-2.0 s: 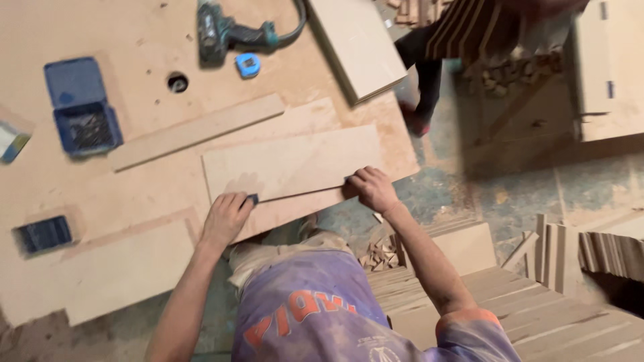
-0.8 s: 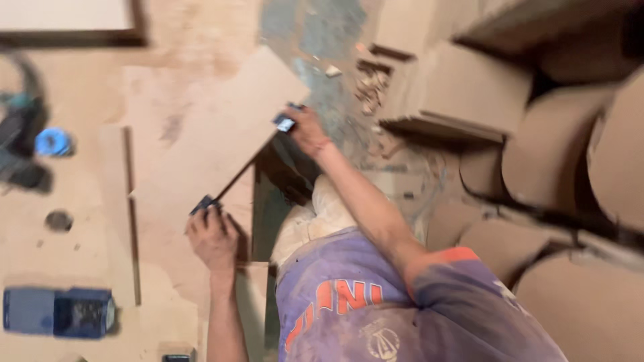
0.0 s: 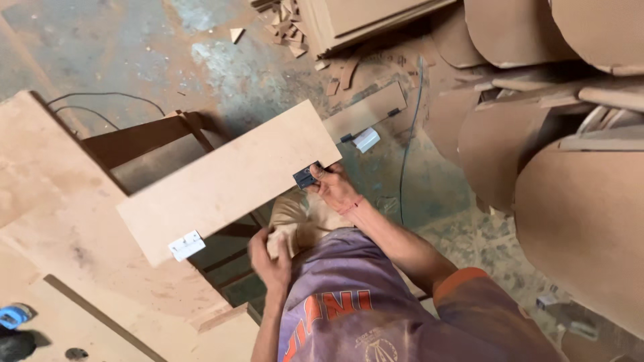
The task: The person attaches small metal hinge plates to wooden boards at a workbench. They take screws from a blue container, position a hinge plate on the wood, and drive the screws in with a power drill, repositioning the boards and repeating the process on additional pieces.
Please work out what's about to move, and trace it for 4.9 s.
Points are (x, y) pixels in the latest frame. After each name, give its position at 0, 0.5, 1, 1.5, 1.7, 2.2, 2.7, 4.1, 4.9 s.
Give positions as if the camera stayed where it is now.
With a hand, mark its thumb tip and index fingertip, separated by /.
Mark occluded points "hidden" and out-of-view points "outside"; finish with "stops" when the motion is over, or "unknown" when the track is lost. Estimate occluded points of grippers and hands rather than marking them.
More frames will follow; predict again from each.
wooden board with two black hinges: (229, 182) (254, 141) (331, 115) (361, 108) (361, 104) (363, 111) (357, 110) hidden hidden
long plain wooden board: hidden hidden hidden hidden hidden hidden hidden outside (75, 241)
left hand: (276, 233)/(262, 226) (255, 162)/(250, 167) (315, 138)/(312, 136) (328, 189)/(323, 184) (322, 175)/(318, 170) (323, 173)/(320, 168) (329, 185)/(328, 179) (252, 303)/(257, 306) (258, 320)/(266, 299)
right hand: (313, 166)/(309, 164) (330, 229)/(333, 210) (300, 156)/(341, 137) (346, 101)/(374, 114) (348, 97)/(375, 113) (346, 100)/(373, 120) (342, 108)/(369, 119) outside (108, 175)/(55, 200)

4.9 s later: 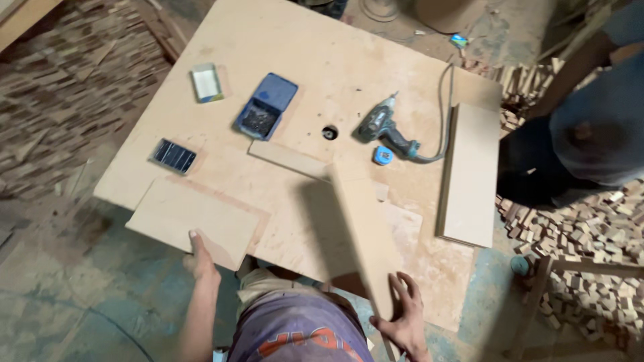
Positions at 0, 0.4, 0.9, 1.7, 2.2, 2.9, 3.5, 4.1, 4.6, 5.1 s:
long plain wooden board: (366, 241) (306, 211) (287, 200) stops
short wide wooden board: (193, 221) (195, 264) (287, 266) (308, 266) (304, 259) (306, 256) (308, 261) (295, 256) stops
left hand: (193, 230)/(198, 240) (185, 275)/(198, 277) (293, 290)/(293, 290) (276, 276)/(286, 281) (278, 267)/(283, 274) (176, 158)/(168, 154) (175, 155)/(169, 150) (329, 234)/(336, 224) (333, 251)/(333, 244) (328, 255)/(328, 248)
right hand: (376, 321)/(392, 277) (343, 268)/(342, 221) (339, 268)/(350, 246) (355, 271)/(372, 252) (350, 263)/(365, 246) (353, 260)/(370, 244) (355, 261)/(372, 246) (340, 252)/(339, 232) (340, 255)/(341, 243) (349, 252)/(351, 243)

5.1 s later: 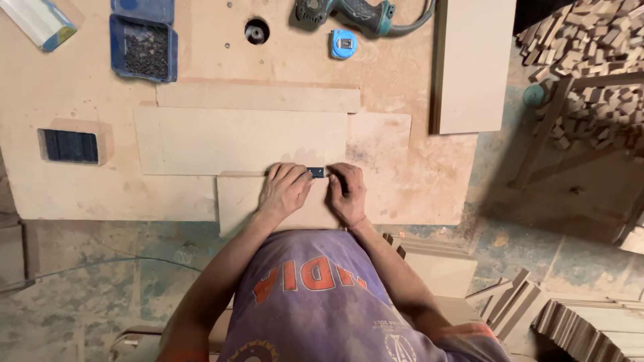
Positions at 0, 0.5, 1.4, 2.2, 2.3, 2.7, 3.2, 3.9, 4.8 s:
small black metal hinge: (314, 173) (312, 174) (316, 173) (326, 166) (324, 166) (321, 167) (325, 167) (331, 164) (324, 171)
left hand: (311, 184)/(309, 175) (308, 184)/(306, 176) (319, 189)/(311, 174) (330, 184)/(319, 171) (327, 184)/(316, 173) (324, 180)/(314, 172) (327, 178)/(317, 171) (327, 176)/(326, 170) (325, 182)/(319, 176)
right hand: (333, 176)/(332, 167) (332, 177)/(331, 168) (334, 176)/(331, 168) (174, 57)/(164, 50) (171, 54)/(165, 52) (164, 55)/(171, 52) (166, 39)/(164, 31) (211, 8)/(207, 7) outside

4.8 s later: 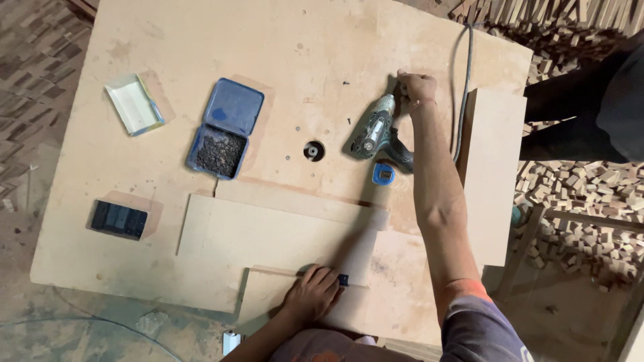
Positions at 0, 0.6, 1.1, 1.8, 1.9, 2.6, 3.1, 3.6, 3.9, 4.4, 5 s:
teal corded power drill: (377, 134) (377, 134) (377, 134) (377, 134) (376, 133) (401, 289) (397, 344) (391, 338) (390, 337) (382, 334) (383, 330)
small black screw: hidden hidden hidden (398, 79) (398, 79) (377, 206) (353, 288) (348, 290) (347, 290) (347, 291) hidden
left hand: (342, 292)/(337, 283) (341, 291)/(336, 281) (342, 290)/(337, 280) (340, 292)/(335, 279) (342, 293)/(335, 279) (342, 296)/(333, 283) (342, 297)/(339, 284) (341, 297)/(341, 285) (341, 297)/(340, 284) (338, 297)/(341, 285) (342, 303)/(345, 293)
right hand: (396, 67)/(402, 77) (393, 71)/(397, 80) (393, 72)/(396, 80) (388, 129)/(403, 121) (381, 150)/(398, 128) (400, 299)/(406, 262) (396, 361)/(392, 343) (393, 357)/(387, 335) (392, 357)/(386, 333) (384, 358)/(387, 331) (397, 359)/(397, 320)

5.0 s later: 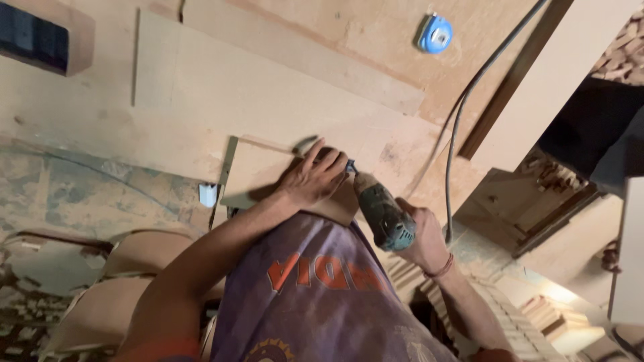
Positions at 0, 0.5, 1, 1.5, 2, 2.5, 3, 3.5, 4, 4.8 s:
teal corded power drill: (384, 213) (381, 212) (381, 209) (396, 212) (412, 204) (398, 203) (380, 221) (377, 229) (368, 230) (373, 218)
small black screw: hidden hidden hidden hidden hidden hidden hidden (339, 148) (339, 169) (345, 166)
left hand: (338, 178)/(342, 169) (345, 180)/(346, 166) (343, 175)/(340, 166) (339, 167)/(340, 158) outside outside (320, 124)/(322, 124) (338, 143)/(336, 148) (341, 157)/(332, 166) (320, 180)/(332, 158)
right hand: (387, 237)/(394, 202) (385, 238)/(398, 196) (381, 228)/(392, 196) (404, 236)/(400, 197) (395, 214)/(406, 200) (388, 218)/(398, 195) (373, 234)/(375, 213) (373, 243)/(375, 220) (369, 239)/(371, 211) (372, 232)/(377, 205)

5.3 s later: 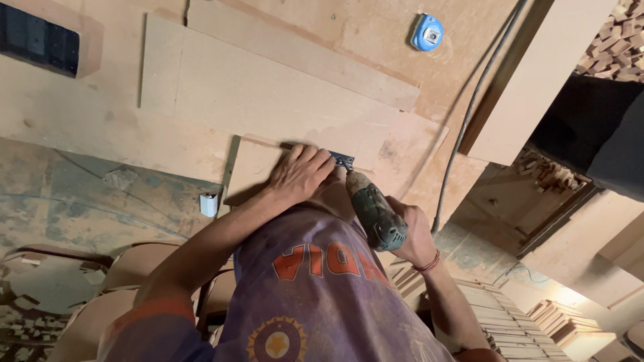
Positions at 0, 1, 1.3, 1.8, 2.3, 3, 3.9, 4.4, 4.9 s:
teal corded power drill: (376, 212) (373, 205) (397, 215) (393, 223) (368, 221) (366, 220) (361, 221) (369, 215) (367, 215)
small black screw: hidden hidden hidden hidden (325, 143) (322, 146) (326, 157) (338, 160) (334, 163)
left hand: (326, 173)/(332, 158) (339, 180)/(333, 170) (303, 145)/(303, 127) (314, 129)/(317, 144) (313, 139)/(321, 130) (314, 129)/(319, 136) (322, 137)/(323, 144) (330, 171)/(325, 150) (322, 178)/(327, 162)
right hand: (373, 227)/(379, 203) (381, 227)/(390, 184) (397, 236)/(396, 206) (387, 236)/(388, 221) (364, 236)/(366, 212) (360, 239)/(363, 211) (359, 233)/(365, 211) (368, 226)/(370, 201) (365, 230)/(368, 204)

